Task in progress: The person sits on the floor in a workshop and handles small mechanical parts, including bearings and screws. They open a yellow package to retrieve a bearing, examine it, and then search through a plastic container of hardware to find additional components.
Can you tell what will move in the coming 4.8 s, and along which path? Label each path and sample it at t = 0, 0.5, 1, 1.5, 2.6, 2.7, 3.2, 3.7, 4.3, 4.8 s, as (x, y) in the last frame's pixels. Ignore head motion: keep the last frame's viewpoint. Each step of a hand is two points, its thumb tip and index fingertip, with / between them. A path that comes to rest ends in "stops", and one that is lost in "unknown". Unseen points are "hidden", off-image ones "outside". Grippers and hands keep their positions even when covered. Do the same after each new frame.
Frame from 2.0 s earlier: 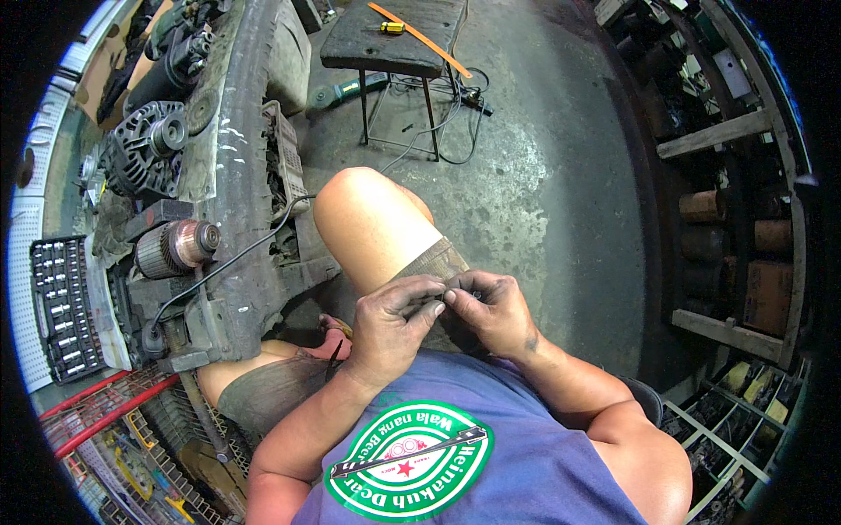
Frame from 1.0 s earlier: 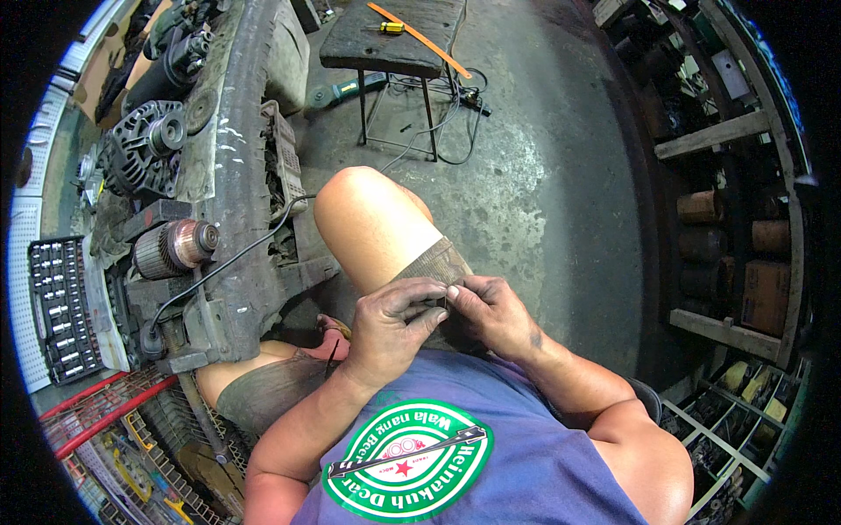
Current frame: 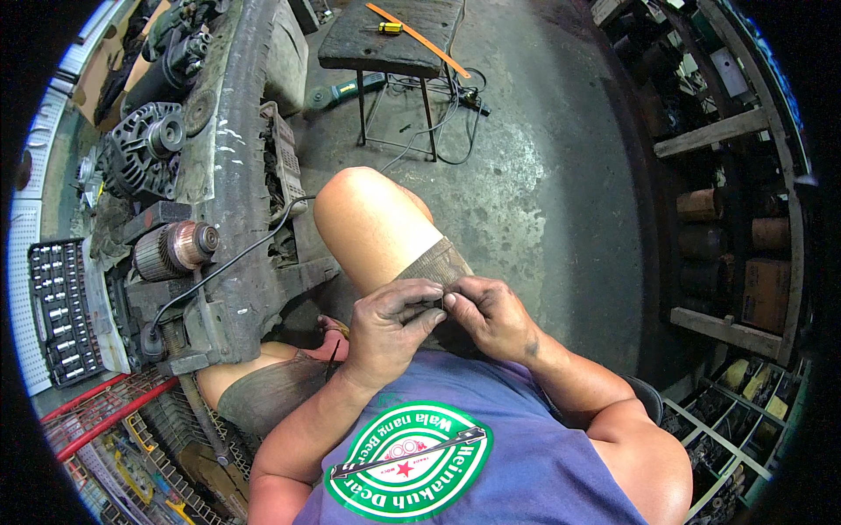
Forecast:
small metal bolt: hidden hidden hidden (418, 277) (409, 287) (409, 289) (400, 283) (409, 287) stops
left hand: (438, 316)/(436, 293) (437, 321)/(434, 298) (411, 293)/(414, 277) (371, 279)/(373, 268) (386, 287)/(382, 272) (388, 287)/(383, 271) (386, 287)/(382, 272) (386, 288)/(383, 273) (395, 290)/(395, 273) (388, 283)/(379, 268)
right hand: (447, 304)/(448, 305) (452, 312)/(447, 301) (430, 297)/(424, 277) (419, 286)/(418, 266) (408, 295)/(407, 279) (409, 297)/(406, 279) (413, 304)/(407, 284) (411, 300)/(413, 283) (414, 282)/(417, 280) (415, 289)/(411, 273)

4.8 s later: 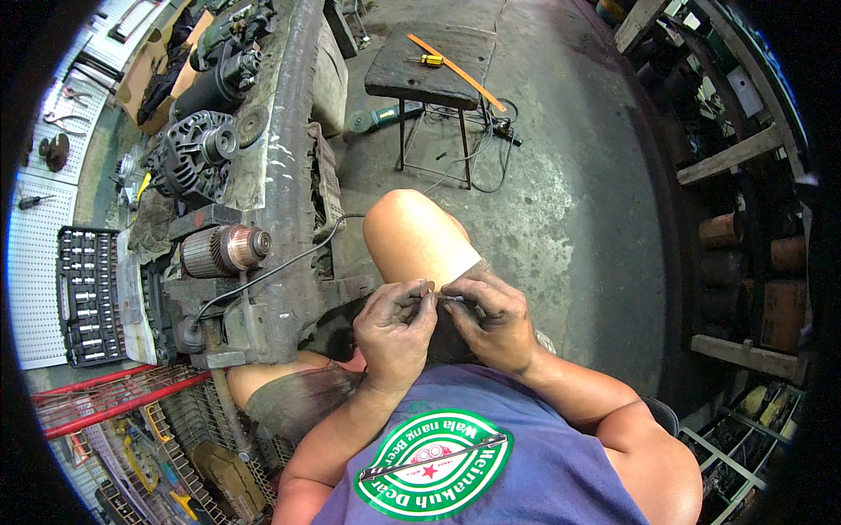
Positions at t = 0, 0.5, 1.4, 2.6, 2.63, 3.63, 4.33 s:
small metal bolt: (447, 297) (450, 297) (492, 264) hidden hidden hidden hidden
left hand: (428, 298)/(420, 283) (432, 296)/(426, 284) (428, 295)/(421, 282) (454, 286)/(417, 299) (457, 286)/(420, 297) (669, 454)/(644, 446) outside
right hand: (453, 303)/(450, 288) (449, 305)/(452, 290) (495, 269)/(486, 263) (535, 406)/(529, 407) (535, 405)/(531, 407) (564, 368)/(566, 372) (580, 313)/(587, 316)

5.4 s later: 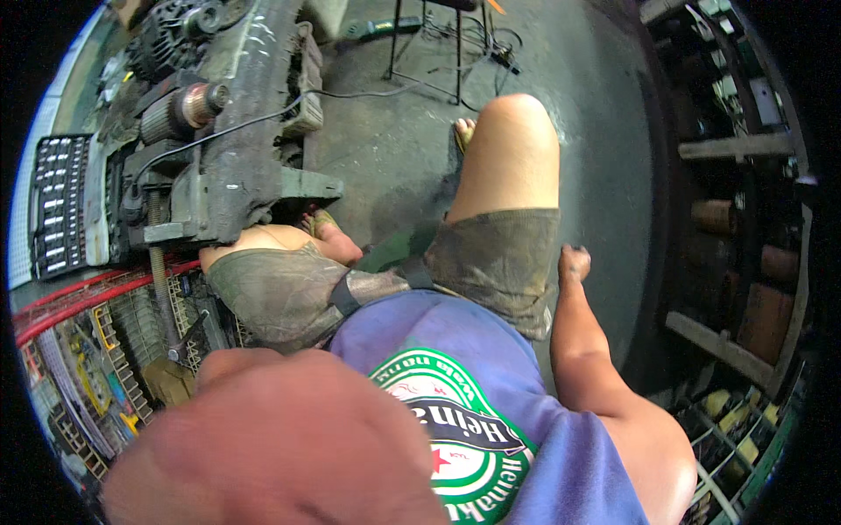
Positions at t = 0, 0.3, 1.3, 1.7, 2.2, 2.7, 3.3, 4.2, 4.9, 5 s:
left hand: (518, 500)/(516, 448) (459, 490)/(448, 439) (356, 261)/(356, 243) (357, 257)/(352, 248) (342, 235)/(350, 217) (361, 247)/(362, 229) (360, 245)/(363, 234) (368, 244)/(371, 233) stops
right hand: (568, 248)/(573, 250) (580, 221)/(580, 224) (368, 252)/(379, 251) (367, 251)/(372, 255) (375, 241)/(376, 232) (376, 243)/(372, 234) (375, 239)/(377, 231) (378, 233)/(375, 224) (377, 232)/(379, 232) (379, 231)/(380, 231)

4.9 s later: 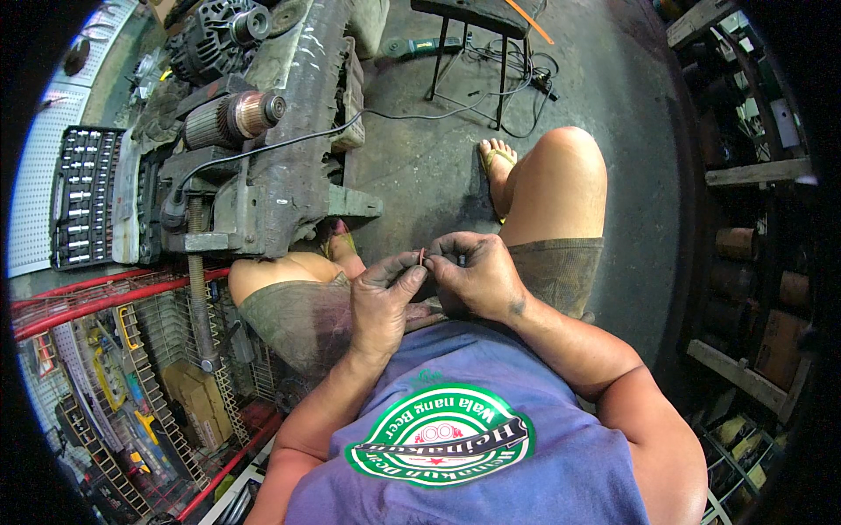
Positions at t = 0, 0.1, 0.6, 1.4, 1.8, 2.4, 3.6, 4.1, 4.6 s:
left hand: (421, 270)/(422, 256) (423, 272)/(423, 257) (425, 275)/(421, 257) (427, 281)/(422, 263) (427, 282)/(421, 264) (432, 284)/(425, 265) (426, 285)/(419, 267) (425, 289)/(418, 271) (431, 266)/(426, 252)
right hand: (432, 260)/(432, 259) (433, 259)/(433, 258) (436, 261)/(435, 258) (434, 265)/(432, 264) (432, 267)/(435, 272) (436, 266)/(438, 276) (432, 271)/(435, 268) (438, 278)/(441, 270) (435, 247)/(443, 246)

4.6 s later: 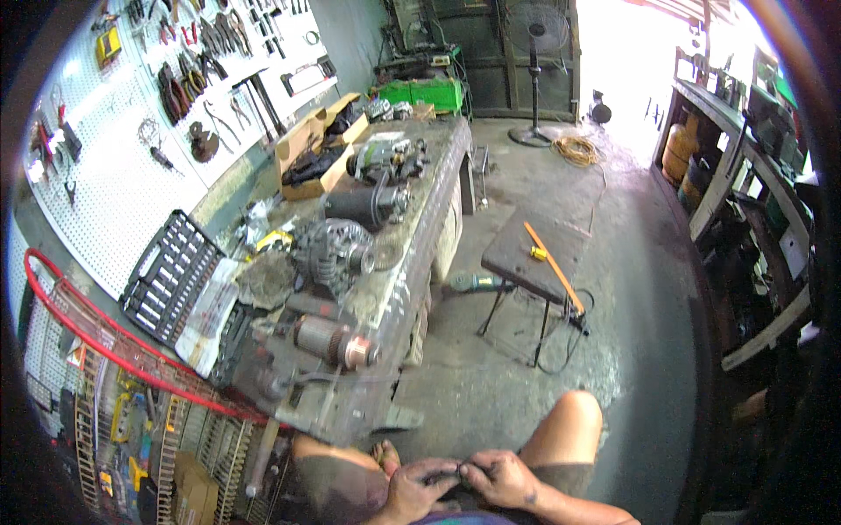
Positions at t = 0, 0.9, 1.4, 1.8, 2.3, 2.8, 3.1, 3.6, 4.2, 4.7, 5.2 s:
left hand: (456, 482)/(455, 472) (707, 313)/(703, 289) unknown
right hand: (462, 471)/(468, 470) (743, 284)/(731, 273) unknown

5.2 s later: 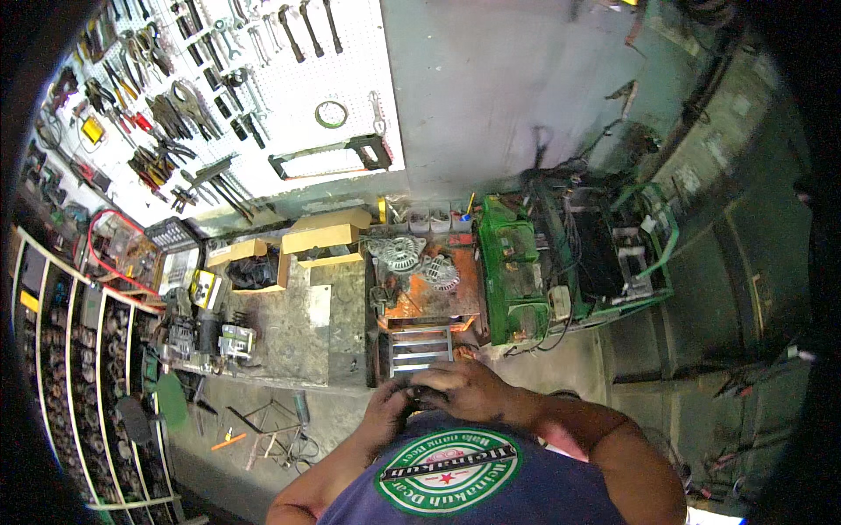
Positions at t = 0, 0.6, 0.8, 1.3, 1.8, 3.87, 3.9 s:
left hand: (408, 391)/(423, 377) (423, 317)/(433, 312) (429, 308)/(437, 303) (428, 313)/(436, 311) (411, 339)/(421, 328) (470, 15)/(461, 25) (471, 6)/(462, 18)
right hand: (424, 402)/(410, 380) (442, 329)/(419, 309) (446, 326)/(423, 306) (448, 330)/(423, 309) (431, 348)/(411, 331) outside outside

